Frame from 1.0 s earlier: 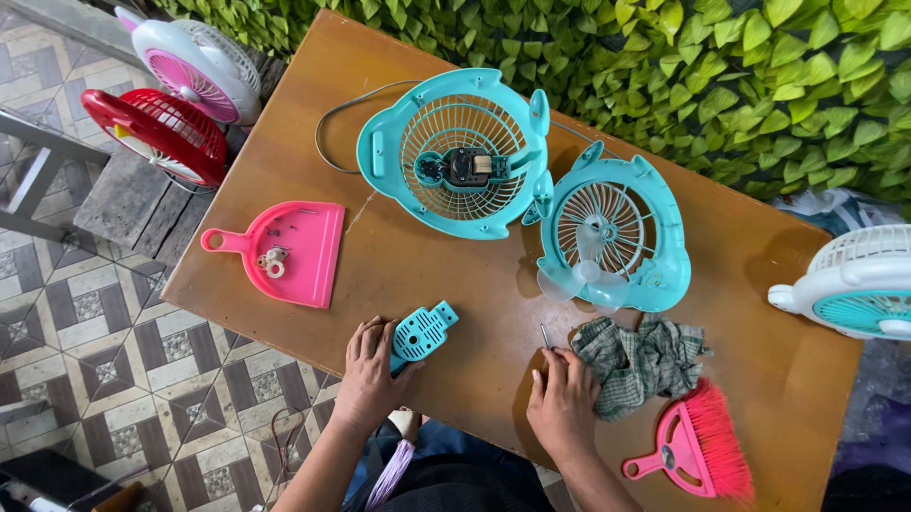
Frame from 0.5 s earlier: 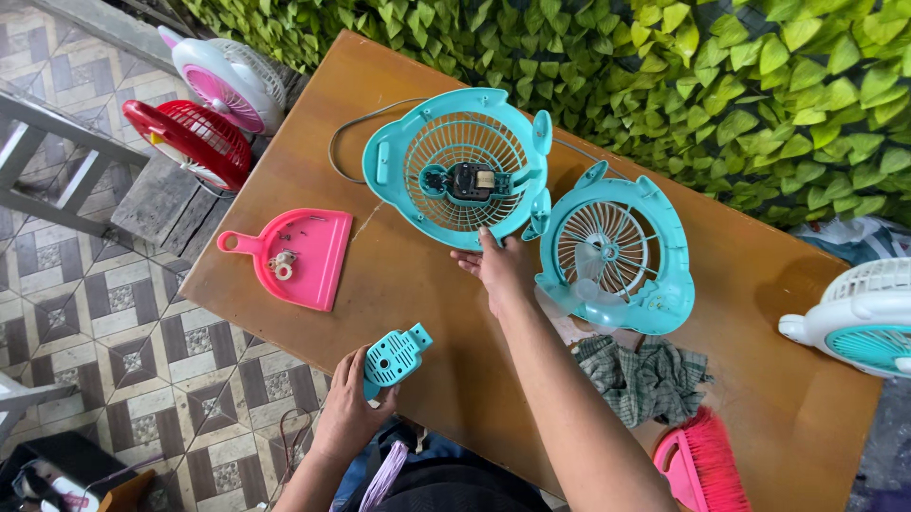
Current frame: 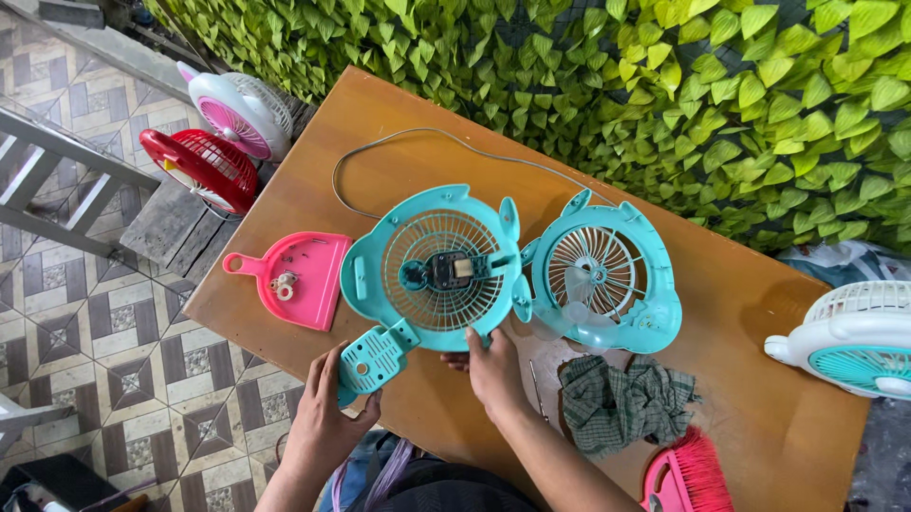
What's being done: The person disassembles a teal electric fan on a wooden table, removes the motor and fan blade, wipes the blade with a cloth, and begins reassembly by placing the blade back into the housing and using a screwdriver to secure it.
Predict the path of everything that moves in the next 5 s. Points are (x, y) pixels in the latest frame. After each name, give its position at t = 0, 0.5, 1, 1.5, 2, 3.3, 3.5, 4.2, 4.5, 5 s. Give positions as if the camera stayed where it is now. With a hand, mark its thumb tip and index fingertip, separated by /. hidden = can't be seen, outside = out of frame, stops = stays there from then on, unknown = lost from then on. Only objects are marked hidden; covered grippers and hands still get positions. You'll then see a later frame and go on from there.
teal slotted motor cover: (372, 358) (447, 287) (443, 279) (444, 281) stops
left hand: (379, 395)/(344, 341) (434, 318)/(425, 261) (434, 308)/(423, 256) (435, 308)/(422, 252) (444, 309)/(432, 254) (285, 317)/(283, 309) (286, 325)/(283, 320) (278, 273)/(278, 266) (287, 245)/(288, 241) (303, 244)/(302, 242)
right hand: (470, 328)/(464, 329) (497, 411)/(487, 402) (504, 418)/(489, 414) (507, 418)/(491, 413) (504, 421)/(491, 415) (552, 433)/(564, 413) (547, 431)/(562, 414) (537, 424)/(552, 413) (534, 420)/(549, 411) (530, 421)/(544, 411)

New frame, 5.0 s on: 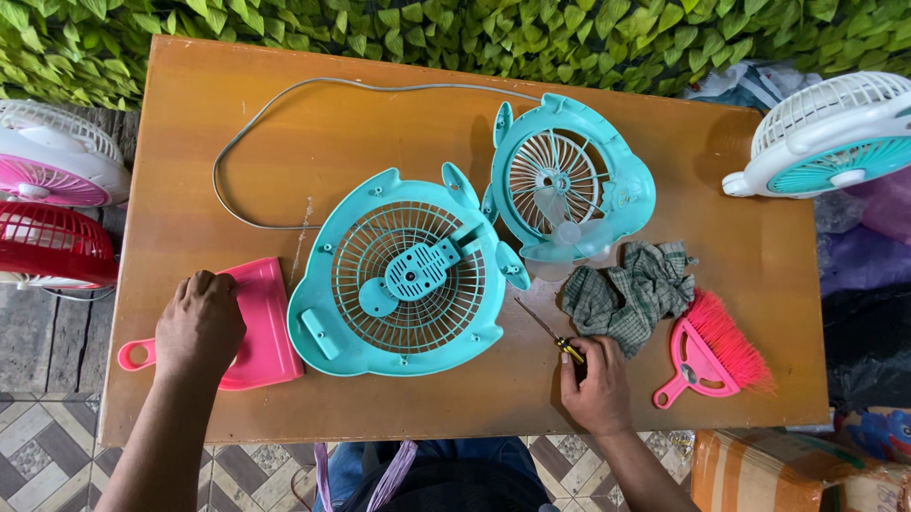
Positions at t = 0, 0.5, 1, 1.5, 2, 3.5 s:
yellow and black screwdriver: (552, 334) (679, 352) (479, 336) (476, 309) (430, 242) (469, 208)
small metal screw: hidden (243, 324) (443, 336) (446, 335) hidden hidden
left hand: (232, 294)/(228, 292) (237, 343)/(227, 322) (423, 348)/(440, 326) (431, 345)/(421, 299) (430, 300)/(403, 248) (434, 302)/(404, 252)
right hand: (567, 356)/(576, 340) (685, 363)/(688, 353) (468, 362)/(474, 334) (459, 314)/(470, 299) (423, 248)/(435, 238) (444, 214)/(455, 212)

